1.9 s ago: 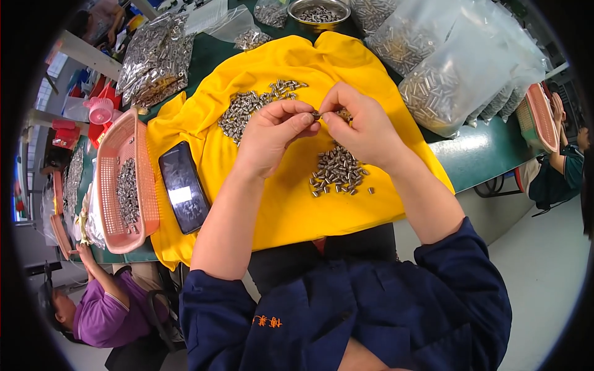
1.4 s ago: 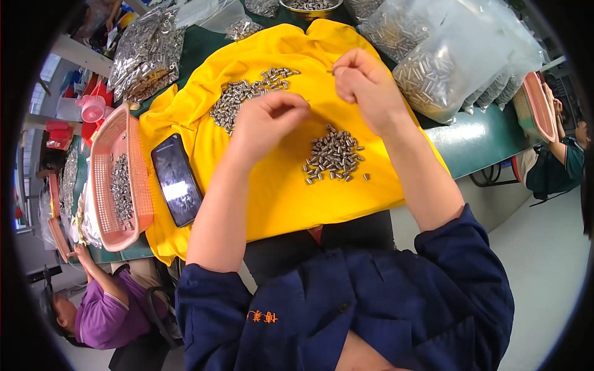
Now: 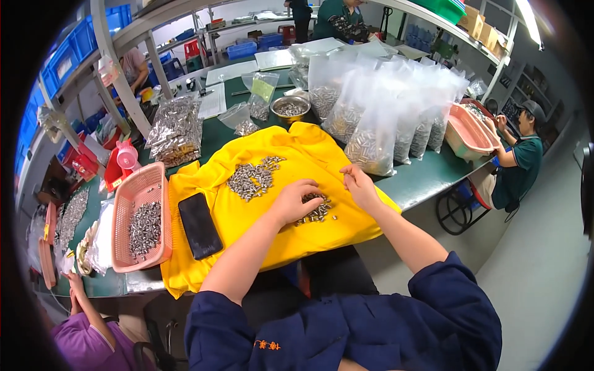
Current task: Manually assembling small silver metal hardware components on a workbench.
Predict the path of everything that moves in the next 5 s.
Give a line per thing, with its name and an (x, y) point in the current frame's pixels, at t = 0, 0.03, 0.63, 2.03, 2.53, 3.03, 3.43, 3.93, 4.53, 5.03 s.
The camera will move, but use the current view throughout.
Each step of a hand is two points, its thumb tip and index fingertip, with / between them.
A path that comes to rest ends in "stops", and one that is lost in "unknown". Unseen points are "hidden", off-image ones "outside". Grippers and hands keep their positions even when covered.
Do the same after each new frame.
left hand: (321, 202)/(320, 195) (321, 202)/(320, 195) (330, 213)/(328, 201) (326, 208)/(323, 197) (326, 208)/(322, 203) (331, 210)/(326, 204) (331, 207)/(322, 205) (327, 201)/(318, 201) (323, 195)/(318, 195) (295, 169)/(287, 178)

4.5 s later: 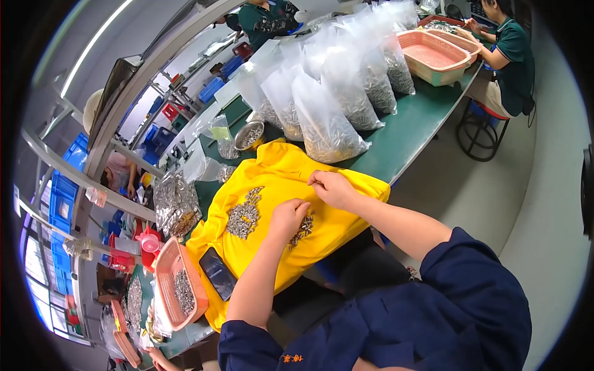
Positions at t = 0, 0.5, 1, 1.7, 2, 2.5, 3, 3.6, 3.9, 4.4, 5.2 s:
left hand: (308, 204)/(306, 205) (266, 199)/(267, 207) (173, 268)/(175, 271) (177, 277)/(175, 273) (278, 230)/(270, 215) (317, 220)/(312, 213) (294, 211)/(287, 211) (308, 215)/(299, 213) (307, 215)/(302, 215) (311, 214)/(303, 217) (299, 188)/(296, 206)
right hand: (316, 184)/(312, 182) (319, 181)/(316, 180) (331, 173)/(328, 171) (325, 177)/(322, 175) (322, 177)/(319, 175) (315, 185)/(312, 182) stops

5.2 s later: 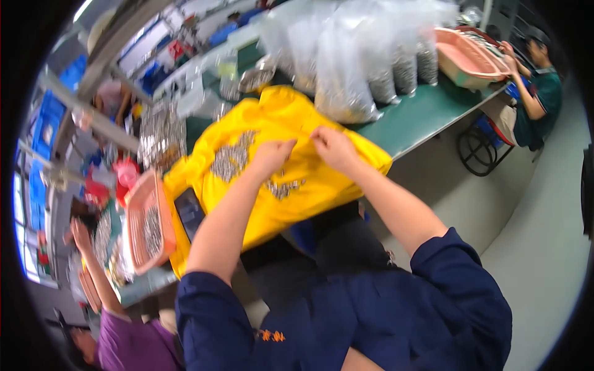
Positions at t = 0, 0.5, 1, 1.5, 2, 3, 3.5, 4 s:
left hand: (295, 141)/(287, 160) (143, 161)/(148, 178) (132, 205)/(129, 203) (279, 176)/(271, 173) (271, 163)/(268, 164) (297, 179)/(291, 176) (301, 186)/(294, 182) (297, 192)/(289, 181)
right hand: (316, 140)/(315, 137) (325, 138)/(323, 135) (326, 137)/(323, 134) (320, 139)/(318, 134) (317, 142)/(315, 139) (287, 150)/(289, 146) stops

